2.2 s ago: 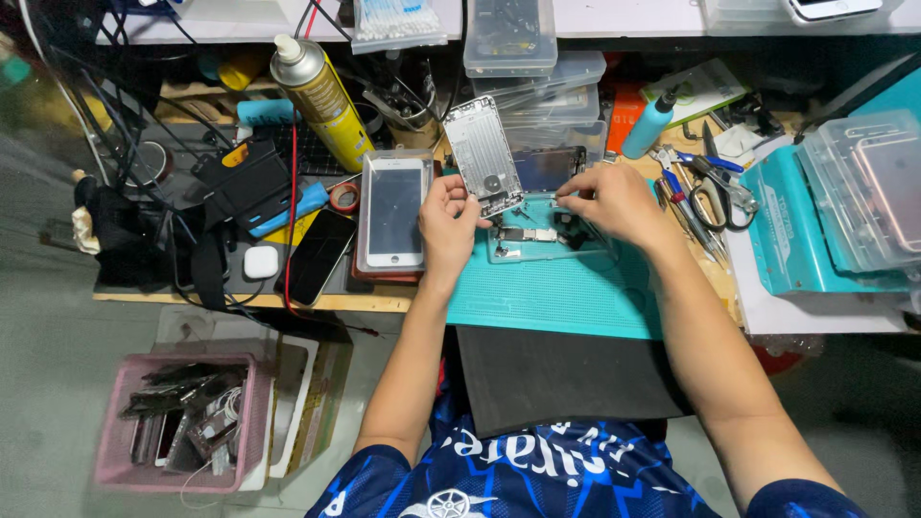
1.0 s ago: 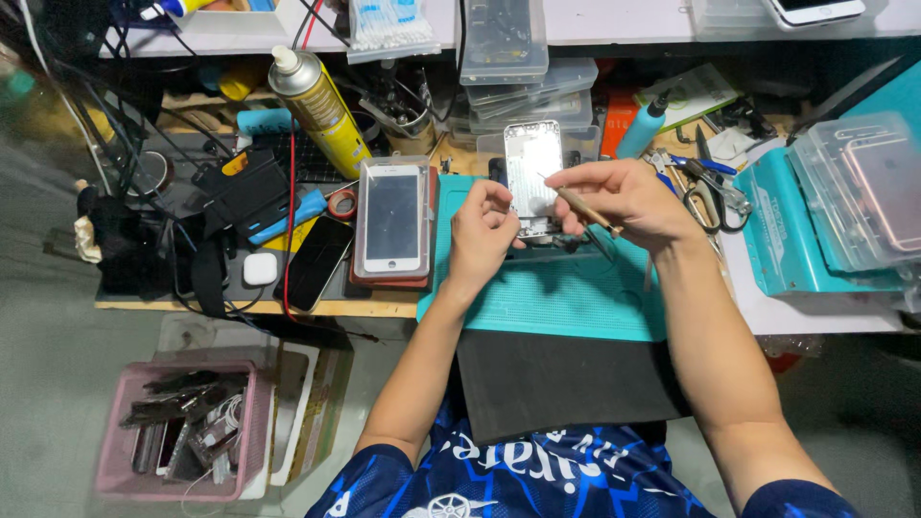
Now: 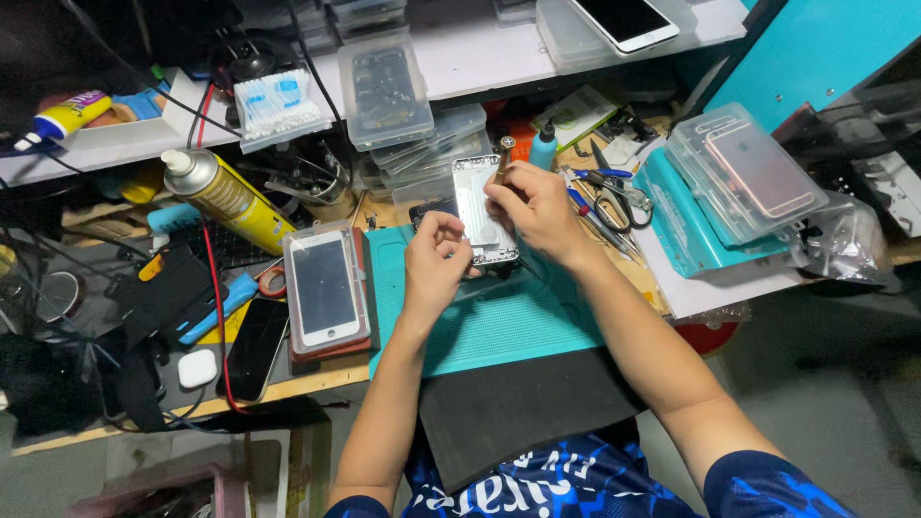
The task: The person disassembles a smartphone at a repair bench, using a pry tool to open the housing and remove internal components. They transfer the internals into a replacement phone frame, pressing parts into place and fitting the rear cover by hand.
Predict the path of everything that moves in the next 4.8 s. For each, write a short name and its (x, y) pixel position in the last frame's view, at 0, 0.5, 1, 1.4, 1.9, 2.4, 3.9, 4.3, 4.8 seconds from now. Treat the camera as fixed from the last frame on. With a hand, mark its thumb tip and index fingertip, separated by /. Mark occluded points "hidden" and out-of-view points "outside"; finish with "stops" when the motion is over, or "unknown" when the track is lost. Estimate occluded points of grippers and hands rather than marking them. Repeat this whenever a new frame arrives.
silver phone rear housing: (484, 210) (475, 218) (454, 221) (447, 221) (443, 222) stops
metal tweezers: (501, 170) (502, 170) (513, 198) (501, 222) (487, 221) (464, 247) (450, 253) stops
left hand: (469, 240)/(462, 227) (460, 250)/(453, 237) (444, 252)/(436, 241) (437, 253)/(432, 242) (434, 253)/(427, 240) (433, 251)/(426, 242) stops
right hand: (492, 189)/(494, 196) (493, 183)/(487, 188) (506, 205)/(511, 195) (493, 229)/(486, 212) (482, 227)/(477, 212) (460, 256)/(453, 241) (452, 259)/(441, 250) stops

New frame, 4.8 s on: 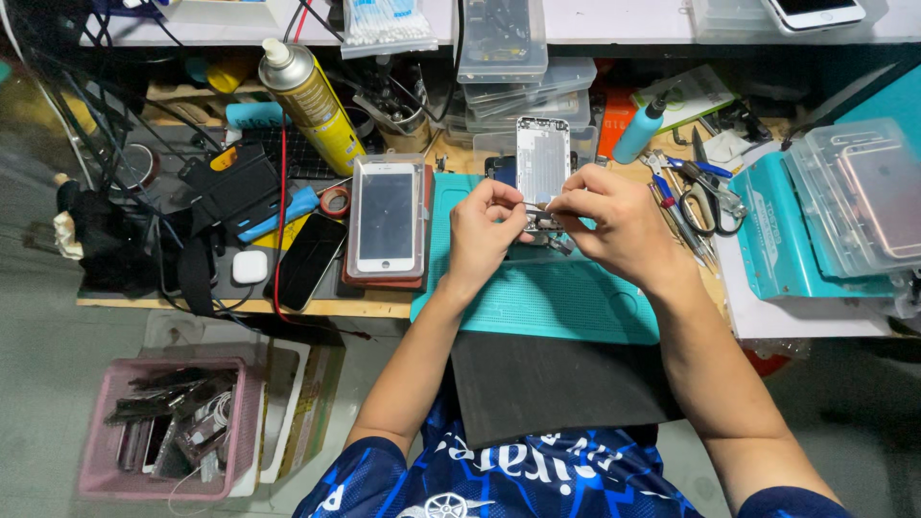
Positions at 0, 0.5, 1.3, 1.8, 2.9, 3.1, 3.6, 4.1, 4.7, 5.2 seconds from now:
metal tweezers: (558, 213) (571, 210) (567, 213) (566, 211) (569, 209) (579, 202) (589, 202) (577, 206) (546, 208) (546, 207)
left hand: (525, 206)/(520, 200) (524, 206)/(521, 200) (524, 210)/(521, 202) (522, 211)/(519, 200) (520, 210)/(502, 172) (516, 207)/(508, 170) (504, 202)/(505, 183) stops
right hand: (562, 221)/(552, 205) (564, 218)/(560, 202) (558, 220)/(558, 205) (557, 218)/(555, 205) (560, 214)/(562, 201) (564, 204)/(565, 193) (571, 209)/(570, 189) (563, 211)/(560, 192) (537, 213)/(537, 199) (536, 212)/(538, 198)

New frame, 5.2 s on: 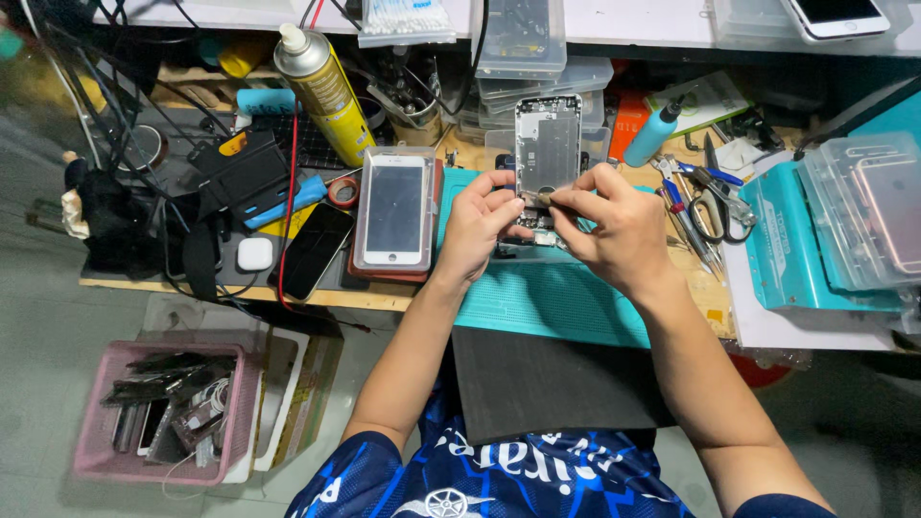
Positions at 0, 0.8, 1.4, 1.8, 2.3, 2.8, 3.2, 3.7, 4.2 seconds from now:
silver phone rear housing: (547, 158) (552, 161) (561, 171) (562, 170) (577, 160) (636, 139) (629, 143) (625, 147) (619, 151)
metal tweezers: (564, 206) (566, 205) (561, 211) (559, 210) (574, 203) (633, 183) stops
left hand: (520, 199)/(523, 179) (521, 201)/(527, 178) (523, 204)/(532, 174) (523, 201)/(530, 169) (534, 189)/(540, 160) (589, 164)/(594, 135) (588, 168)/(597, 139) stops
right hand: (554, 210)/(557, 196) (557, 211)/(560, 196) (552, 218)/(553, 200) (548, 215)/(553, 199) (563, 210)/(569, 191) (620, 182)/(633, 168) (622, 188)/(636, 161) (619, 179)/(627, 163) (614, 187)/(622, 165)

